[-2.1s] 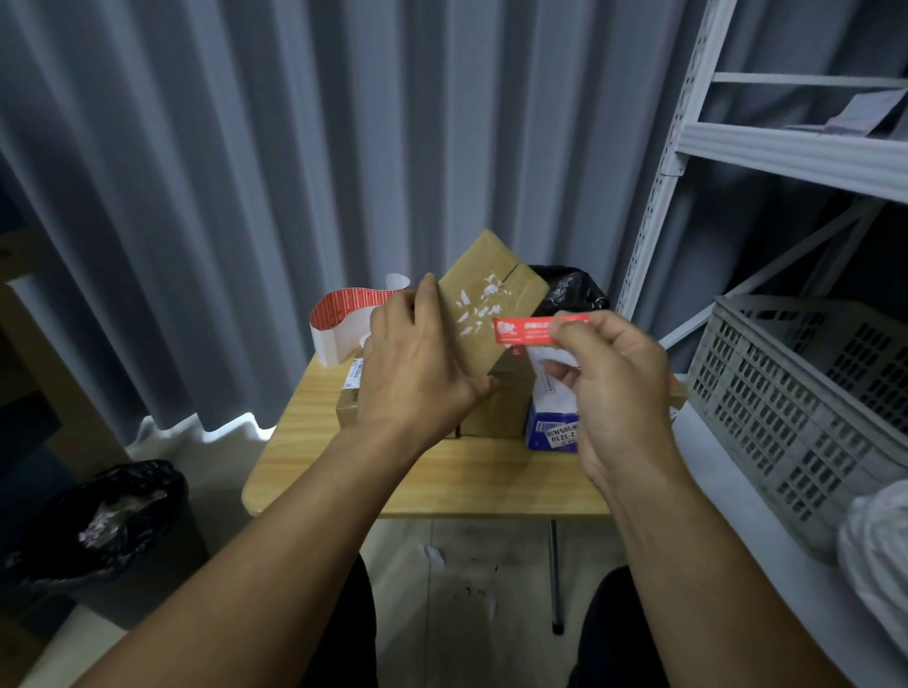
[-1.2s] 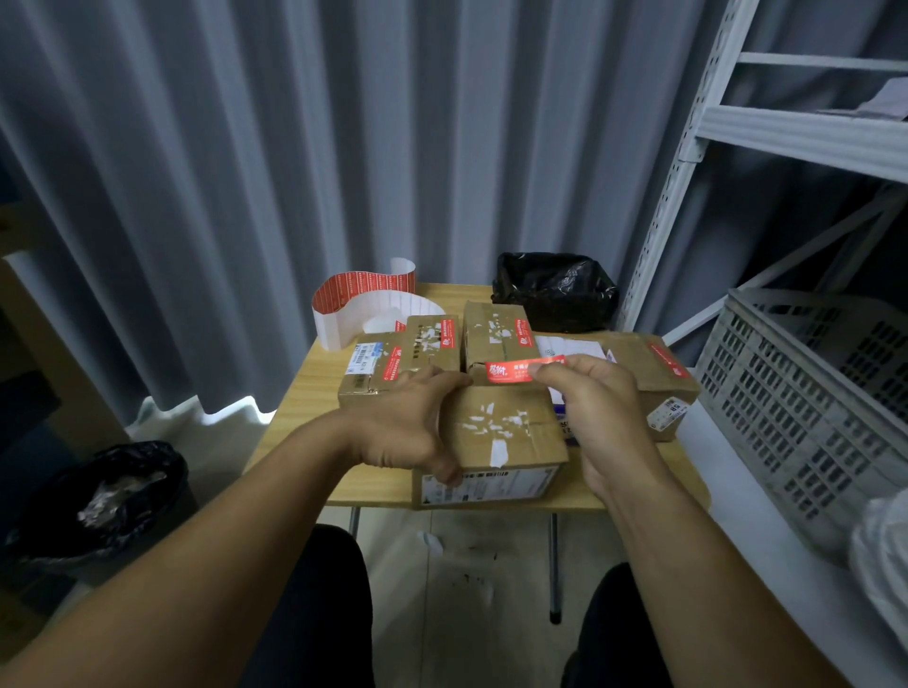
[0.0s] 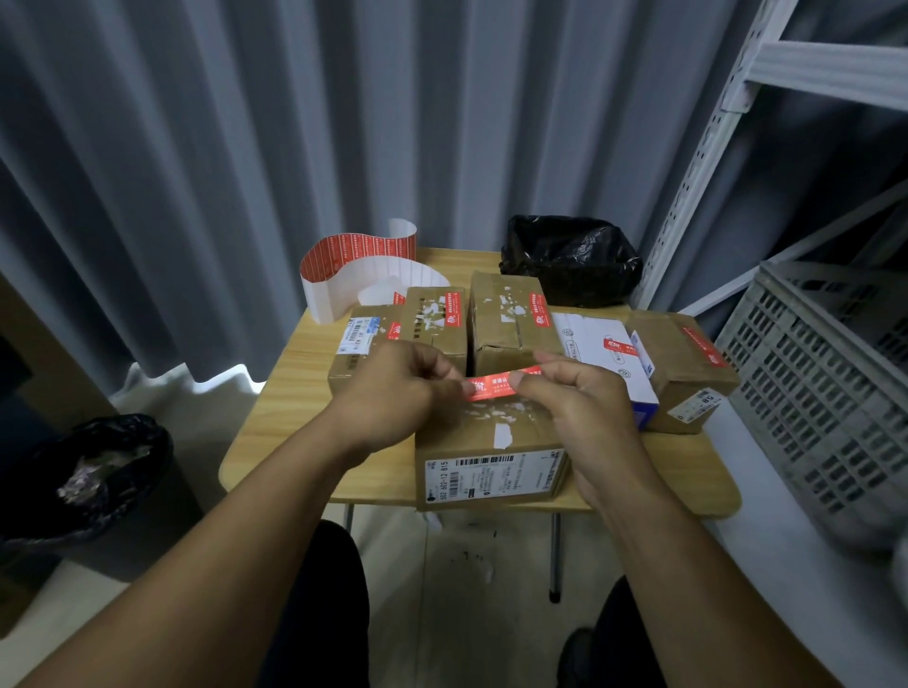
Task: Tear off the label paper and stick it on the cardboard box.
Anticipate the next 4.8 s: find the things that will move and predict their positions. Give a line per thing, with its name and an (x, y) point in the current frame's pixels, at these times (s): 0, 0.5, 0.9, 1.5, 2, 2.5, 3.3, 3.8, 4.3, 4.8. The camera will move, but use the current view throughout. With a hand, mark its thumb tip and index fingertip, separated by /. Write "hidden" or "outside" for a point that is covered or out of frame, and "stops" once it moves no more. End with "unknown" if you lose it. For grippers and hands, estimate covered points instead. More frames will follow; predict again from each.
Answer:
red label sticker: (501, 383) (496, 385) (494, 389) (499, 389) (495, 398) (492, 406) (500, 410) stops
left hand: (466, 382)/(461, 394) (457, 380)/(455, 397) (459, 381)/(456, 396) (460, 383)/(461, 395) (462, 385)/(458, 399) (460, 388)/(459, 402) (475, 402)/(457, 417) (472, 401)/(462, 413) (471, 400)/(462, 411) (447, 372)/(451, 384)
right hand: (508, 376)/(506, 380) (526, 374)/(530, 380) (537, 366)/(531, 379) (527, 367)/(530, 384) (523, 378)/(530, 401) (524, 389)/(531, 407) (488, 393)/(563, 353) (524, 392)/(560, 360) (517, 392)/(551, 367) (483, 392)/(548, 359)

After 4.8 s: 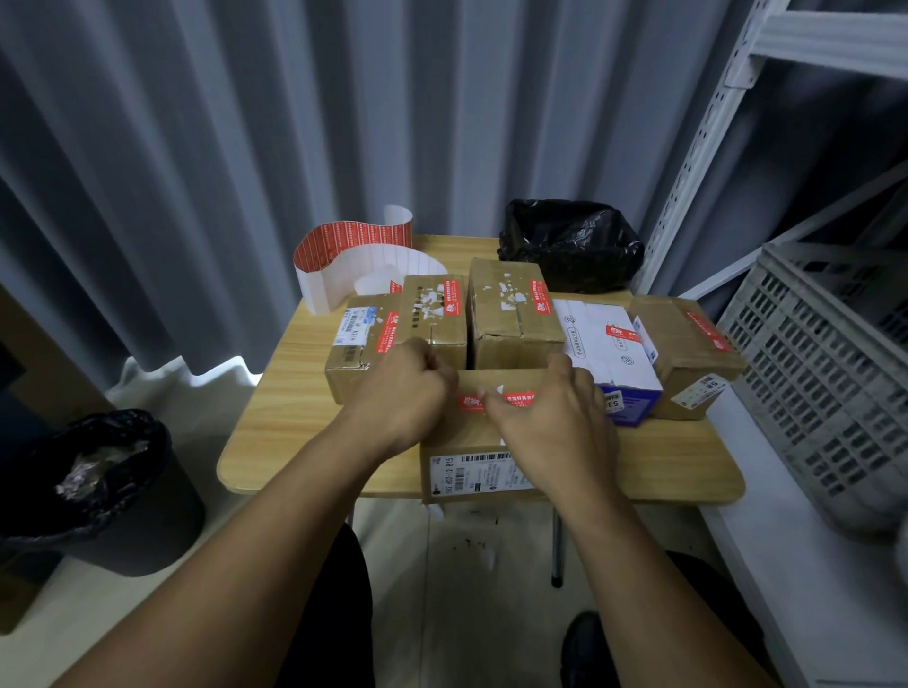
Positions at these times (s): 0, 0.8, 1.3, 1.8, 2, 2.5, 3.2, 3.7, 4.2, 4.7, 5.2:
large cardboard box with white shipping label: (492, 438) (489, 436) (491, 438) (491, 436) (490, 436) (485, 439) (458, 370) (305, 277) (275, 306) (296, 328) (297, 324)
red label sticker: (499, 401) (500, 400) (498, 402) (498, 401) (497, 401) (487, 404) (444, 325) (294, 231) (269, 279) (292, 302) (290, 297)
left hand: (446, 362)/(451, 374) (468, 380)/(442, 369) (460, 392)/(443, 371) (472, 380)/(442, 366) (463, 386)/(440, 369) (421, 397)/(422, 367) (394, 428)/(392, 322) (290, 298)/(213, 225) (286, 305)/(201, 278) (318, 322)/(249, 318) (280, 295)/(219, 298)
right hand: (484, 382)/(550, 347) (473, 379)/(557, 340) (516, 382)/(558, 344) (521, 375)/(548, 363) (536, 378)/(552, 366) (539, 385)/(548, 376) (486, 276)/(502, 294) (338, 197)/(357, 217) (329, 266)/(314, 270) (365, 283)/(351, 282) (369, 302)/(364, 288)

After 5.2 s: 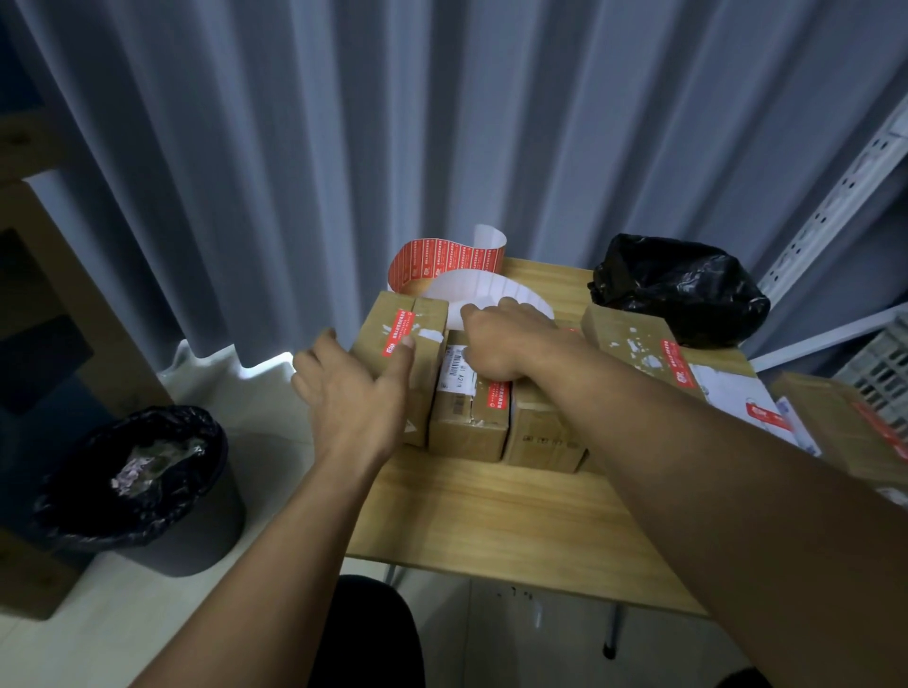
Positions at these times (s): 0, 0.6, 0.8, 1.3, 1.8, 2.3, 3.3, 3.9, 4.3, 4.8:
small cardboard box with blue-white barcode label: (472, 394) (472, 394) (474, 395) (486, 374) (536, 340) (633, 488) (619, 532) (619, 537) (615, 534) (610, 530)
red label sticker: (498, 392) (498, 392) (498, 395) (512, 376) (573, 346) (653, 476) (612, 537) stops
left hand: (400, 337)/(327, 327) (412, 422)/(419, 425) (463, 426)/(461, 452) (472, 407)/(481, 436) (502, 379)/(519, 403) (547, 425)/(550, 486) (557, 476)/(531, 506) (565, 475)/(543, 465) (557, 474)/(541, 474) (557, 471)/(539, 473)
right hand: (481, 346)/(472, 325) (470, 357)/(476, 342) (461, 352)/(473, 328) (467, 315)/(475, 306) (545, 253)/(543, 244) (653, 393)/(693, 407) (670, 508)/(688, 513) (650, 531)/(666, 539) (643, 537)/(662, 540) (641, 536)/(661, 541)

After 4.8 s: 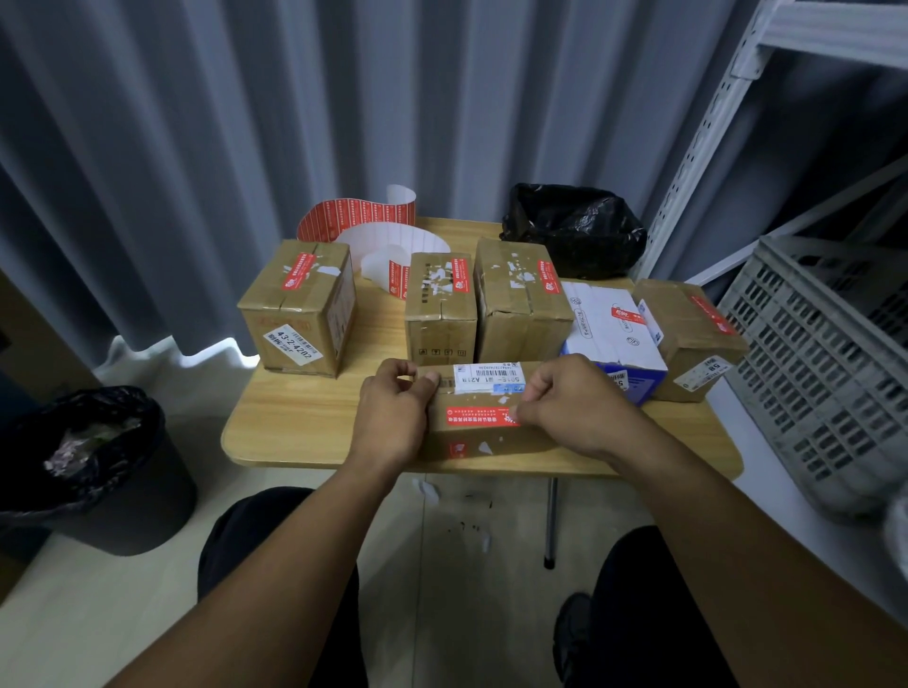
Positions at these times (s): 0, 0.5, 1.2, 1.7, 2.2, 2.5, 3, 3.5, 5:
red label sticker: (484, 416) (486, 415) (486, 413) (484, 411) (493, 395) (488, 394) (490, 382) (492, 369) (488, 387)
left hand: (437, 366)/(428, 375) (430, 369)/(426, 375) (428, 369)/(425, 374) (439, 367)/(424, 368) (436, 367)/(420, 364) (437, 364)/(419, 358) (433, 332)/(425, 365) (465, 368)/(469, 368) (460, 379)/(462, 390)
right hand: (508, 408)/(524, 410) (511, 403)/(528, 406) (513, 404)/(519, 408) (506, 401)/(516, 397) (520, 388)/(518, 378) (518, 390)/(519, 379) (513, 379)/(522, 370) (517, 364)/(527, 363) (509, 380)/(517, 383)

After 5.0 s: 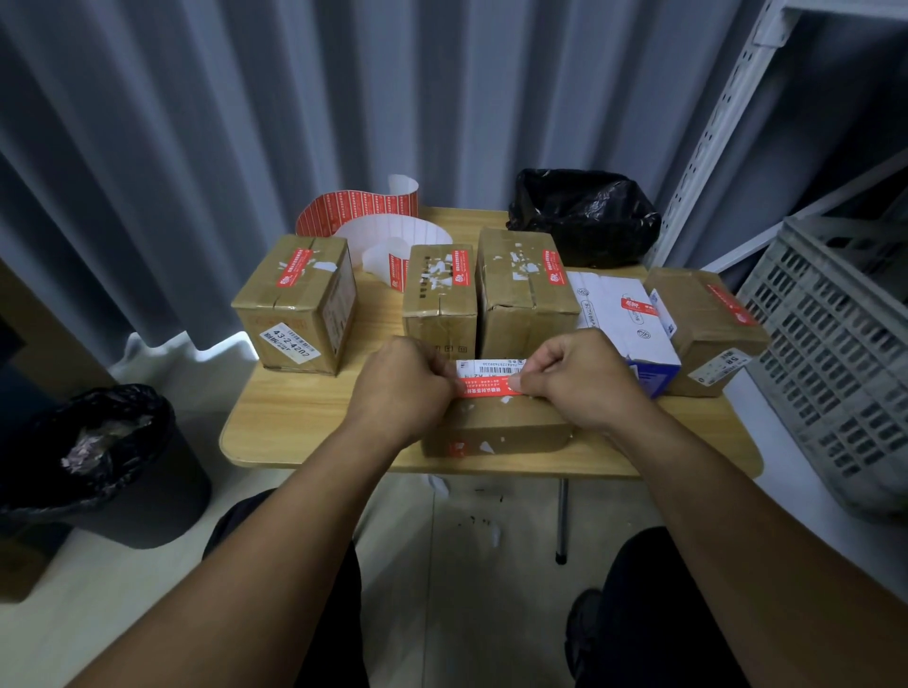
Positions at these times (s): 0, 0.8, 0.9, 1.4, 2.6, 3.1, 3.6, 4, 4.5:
left hand: (459, 378)/(461, 389) (461, 376)/(459, 381) (461, 377)/(460, 386) (460, 381)/(458, 391) (455, 379)/(450, 375) (457, 374)/(450, 371) (450, 375)/(442, 367) (420, 374)/(429, 360) (439, 378)/(434, 359)
right hand: (510, 378)/(519, 381) (510, 380)/(526, 384) (513, 378)/(530, 379) (477, 386)/(533, 368) (488, 366)/(536, 357) (516, 360)/(539, 364) (462, 369)/(530, 356) (471, 363)/(537, 350) (465, 368)/(543, 344)

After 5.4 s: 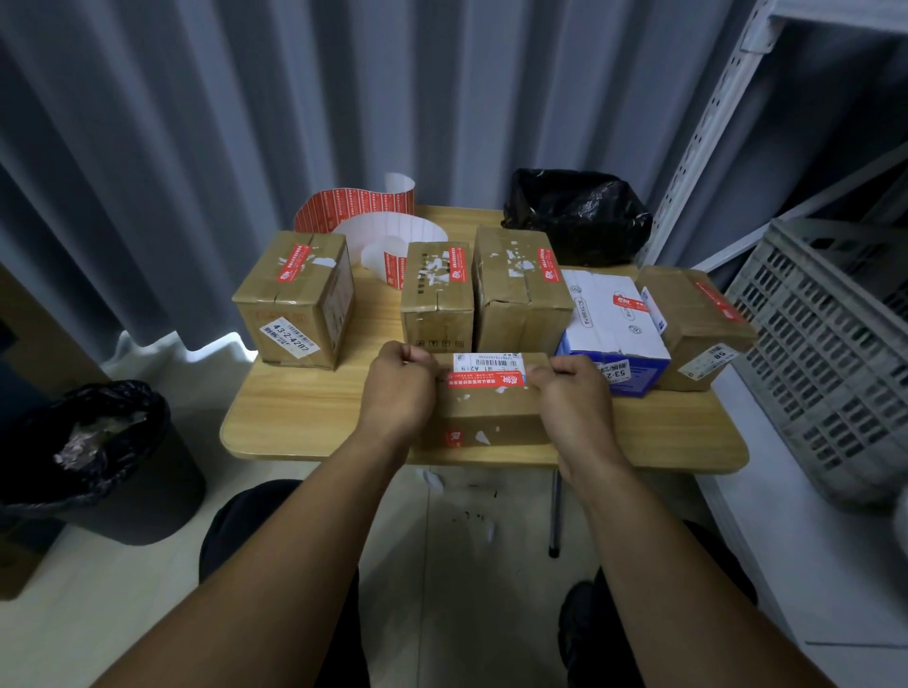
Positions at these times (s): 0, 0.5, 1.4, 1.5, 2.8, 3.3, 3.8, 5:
left hand: (430, 356)/(427, 358) (438, 359)/(437, 374) (433, 366)/(437, 387) stops
right hand: (534, 359)/(540, 362) (550, 372)/(545, 391) (547, 345)/(549, 349) (506, 347)/(498, 354) (469, 363)/(468, 372) (466, 360)/(471, 367) (464, 353)/(468, 371) (457, 372)/(460, 367)

